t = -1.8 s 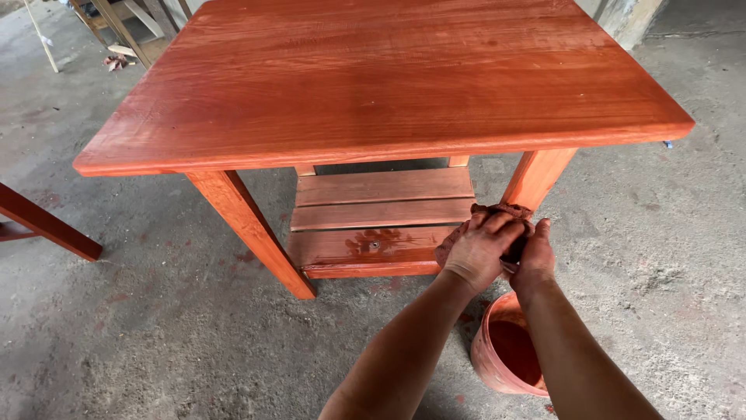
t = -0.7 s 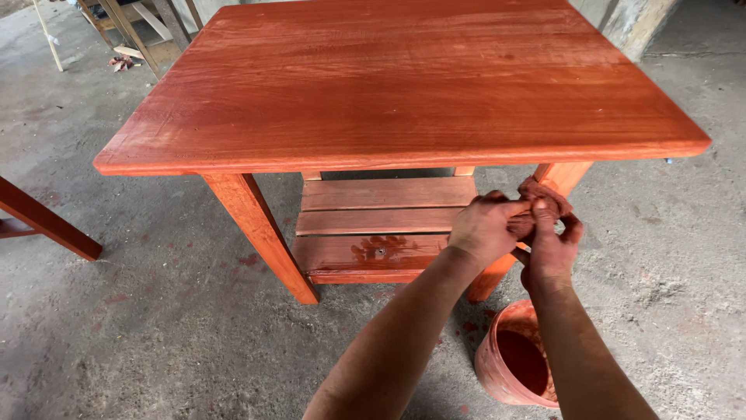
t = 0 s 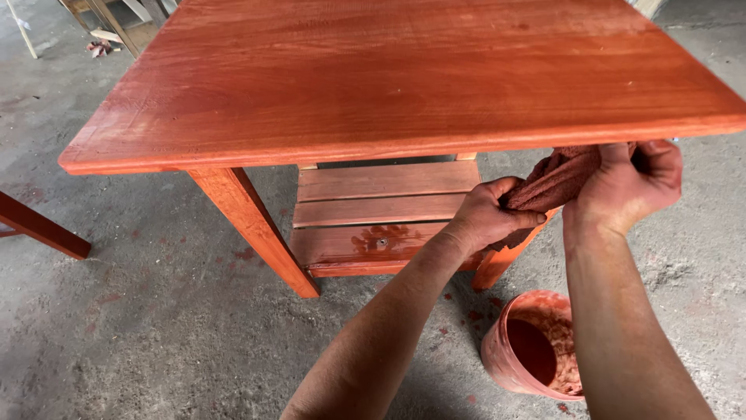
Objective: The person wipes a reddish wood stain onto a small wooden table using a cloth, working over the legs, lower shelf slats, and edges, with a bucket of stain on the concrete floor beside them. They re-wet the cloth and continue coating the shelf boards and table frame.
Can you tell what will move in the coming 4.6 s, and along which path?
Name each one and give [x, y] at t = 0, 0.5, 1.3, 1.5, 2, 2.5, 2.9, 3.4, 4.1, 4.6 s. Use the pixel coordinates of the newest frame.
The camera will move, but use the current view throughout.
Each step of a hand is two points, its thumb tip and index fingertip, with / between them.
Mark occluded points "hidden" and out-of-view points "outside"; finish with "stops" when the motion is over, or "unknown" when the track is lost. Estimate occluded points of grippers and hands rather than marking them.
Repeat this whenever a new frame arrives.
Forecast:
reddish-brown stain-soaked cloth: [557, 181] [508, 231] [553, 185] [559, 178] [503, 171] [492, 171] [619, 175] [663, 156] [384, 185] [231, 206]
left hand: [544, 223]/[535, 201] [485, 252]/[480, 221] [536, 218]/[524, 184] [546, 208]/[536, 172] [484, 194]/[475, 162] [465, 207]/[459, 171] [575, 220]/[567, 164] [621, 210]/[606, 161] [339, 186]/[337, 178] [219, 215]/[227, 211]
right hand: [607, 126]/[636, 140] [551, 217]/[565, 217] [631, 137]/[645, 144] [641, 112]/[653, 121] [580, 113]/[595, 119] [569, 142]/[588, 133] [710, 156]/[697, 163] outside [438, 118]/[465, 136] [223, 159]/[222, 146]

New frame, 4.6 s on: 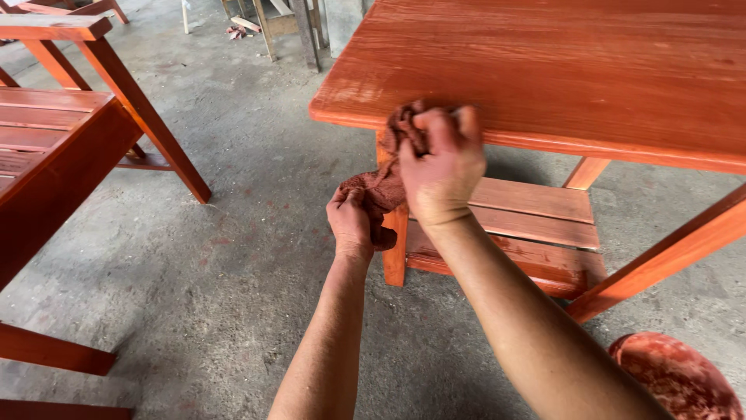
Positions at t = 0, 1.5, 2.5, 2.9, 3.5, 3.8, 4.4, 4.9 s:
reddish-brown stain-soaked cloth: [385, 181] [399, 208] [411, 195] [427, 211] [469, 228] [471, 230] [467, 240] [462, 237]
left hand: [357, 189]/[365, 187] [365, 173]/[370, 177] [383, 155]/[394, 149] [395, 169]/[400, 171] [447, 227]/[438, 219] [447, 200]/[441, 203] [450, 162]/[460, 155] [412, 147]/[409, 130]
right hand: [408, 138]/[421, 126] [442, 152]/[439, 142] [444, 175]/[418, 180] [453, 227]/[460, 211] [507, 183]/[503, 183] [522, 198]/[518, 198] [469, 227]/[438, 232] [467, 267]/[452, 242]

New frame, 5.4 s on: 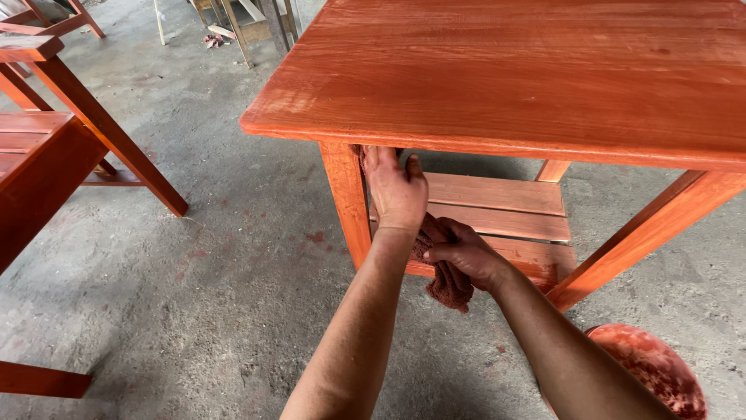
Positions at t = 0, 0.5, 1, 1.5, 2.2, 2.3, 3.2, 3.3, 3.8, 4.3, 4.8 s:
reddish-brown stain-soaked cloth: [441, 259] [460, 201] [516, 266] [436, 222] [460, 219] [454, 216] [450, 231] [458, 236] [496, 208] [564, 214] [567, 217]
left hand: [411, 156]/[390, 134] [548, 178]/[518, 154] [534, 211]/[546, 164] [415, 176]/[398, 148] [415, 155]/[395, 139] [406, 154]/[382, 139] [419, 148]/[389, 131] [444, 154]/[418, 143] [562, 161]/[529, 124] [663, 183]/[627, 141] [660, 182]/[658, 160]
right hand: [431, 257]/[421, 230] [487, 240]/[486, 230] [509, 239]/[509, 222] [436, 239]/[432, 215] [476, 240]/[468, 216] [473, 237]/[467, 211] [451, 245]/[447, 223] [460, 248]/[456, 227] [534, 243]/[536, 232] [590, 247]/[585, 243] [587, 251]/[586, 247]

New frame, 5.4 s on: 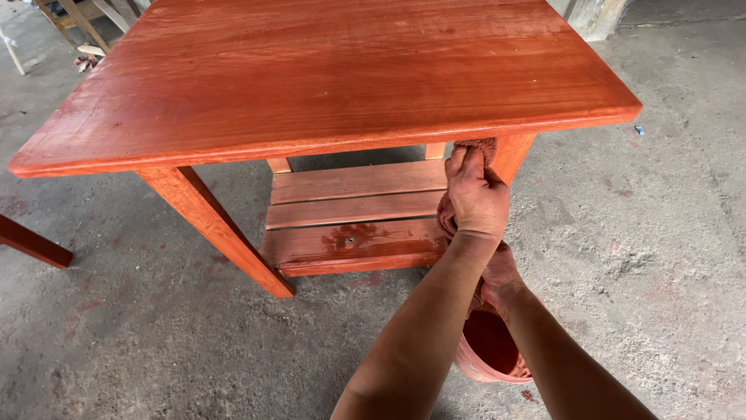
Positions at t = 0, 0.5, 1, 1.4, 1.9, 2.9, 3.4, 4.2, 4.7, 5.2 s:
reddish-brown stain-soaked cloth: [450, 208] [460, 203] [451, 208] [445, 209] [444, 222] [456, 248] [462, 179] [455, 225] [439, 236] [425, 237]
left hand: [487, 169]/[488, 155] [522, 151]/[511, 129] [512, 158]/[509, 125] [498, 175]/[497, 140] [468, 221]/[475, 205] [450, 287]/[449, 232] [463, 173]/[459, 161] [469, 233]/[456, 225] [447, 233]/[433, 222] [403, 212]/[402, 221]
right hand: [468, 234]/[465, 231] [471, 230]/[466, 228] [451, 232]/[446, 229] [440, 238]/[437, 235] [428, 254]/[426, 251] [481, 231]/[450, 227] [535, 237]/[508, 232] [512, 249]/[503, 248] [467, 240]/[463, 239] [416, 254]/[420, 234]

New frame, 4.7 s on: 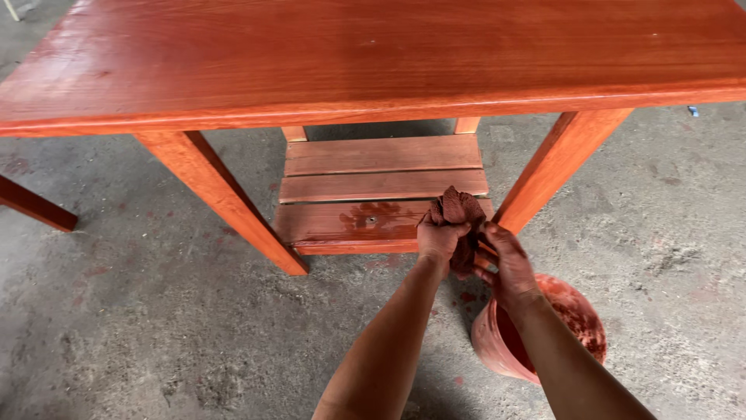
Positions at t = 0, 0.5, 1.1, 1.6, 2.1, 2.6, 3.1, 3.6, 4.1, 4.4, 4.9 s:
reddish-brown stain-soaked cloth: [462, 224] [447, 225] [409, 211] [365, 221] [219, 191] [192, 142] [191, 134] [232, 183] [272, 233] [286, 249] [311, 273]
left hand: [471, 221]/[456, 208] [425, 196]/[422, 205] [415, 224]/[402, 203] [360, 213]/[353, 201] [230, 186]/[174, 190] [240, 140]/[206, 127] [242, 149]/[202, 119] [272, 193]/[239, 174] [303, 233]/[288, 227] [312, 246]/[294, 242] [323, 270]/[307, 267]
right hand: [494, 232]/[488, 229] [437, 243]/[441, 221] [443, 197]/[395, 213] [396, 174]/[393, 166] [382, 187]/[375, 187] [366, 201]/[357, 199] [376, 216]/[370, 215] [381, 230]/[376, 228] [377, 236]/[372, 234] [377, 240]/[372, 238] [381, 251]/[377, 251]

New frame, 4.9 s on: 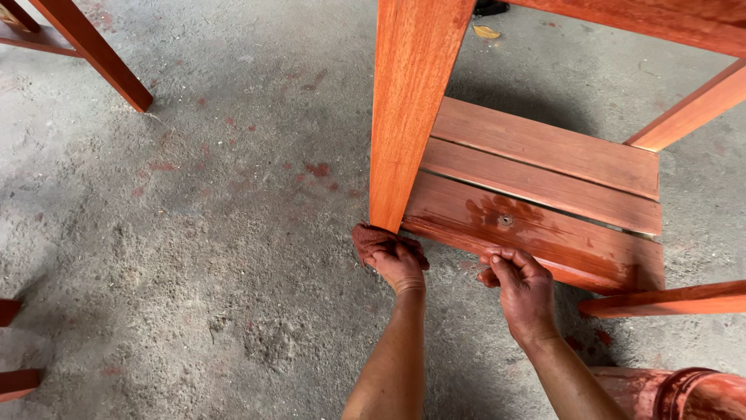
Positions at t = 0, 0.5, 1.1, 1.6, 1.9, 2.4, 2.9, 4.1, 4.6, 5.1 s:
reddish-brown stain-soaked cloth: [382, 244] [387, 254] [423, 278] [441, 265] [458, 246] [462, 202] [538, 191] [449, 155] [405, 126] [447, 142]
left hand: [397, 246]/[379, 236] [380, 247]/[367, 242] [404, 254]/[406, 248] [425, 232]/[438, 227] [446, 224]/[458, 206] [458, 175]/[449, 162] [584, 193]/[584, 191] [474, 182]/[474, 161] [422, 147]/[411, 121] [464, 161]/[468, 141]
right hand: [497, 258]/[489, 256] [486, 265]/[477, 262] [669, 188]/[674, 176] outside outside outside outside outside outside outside

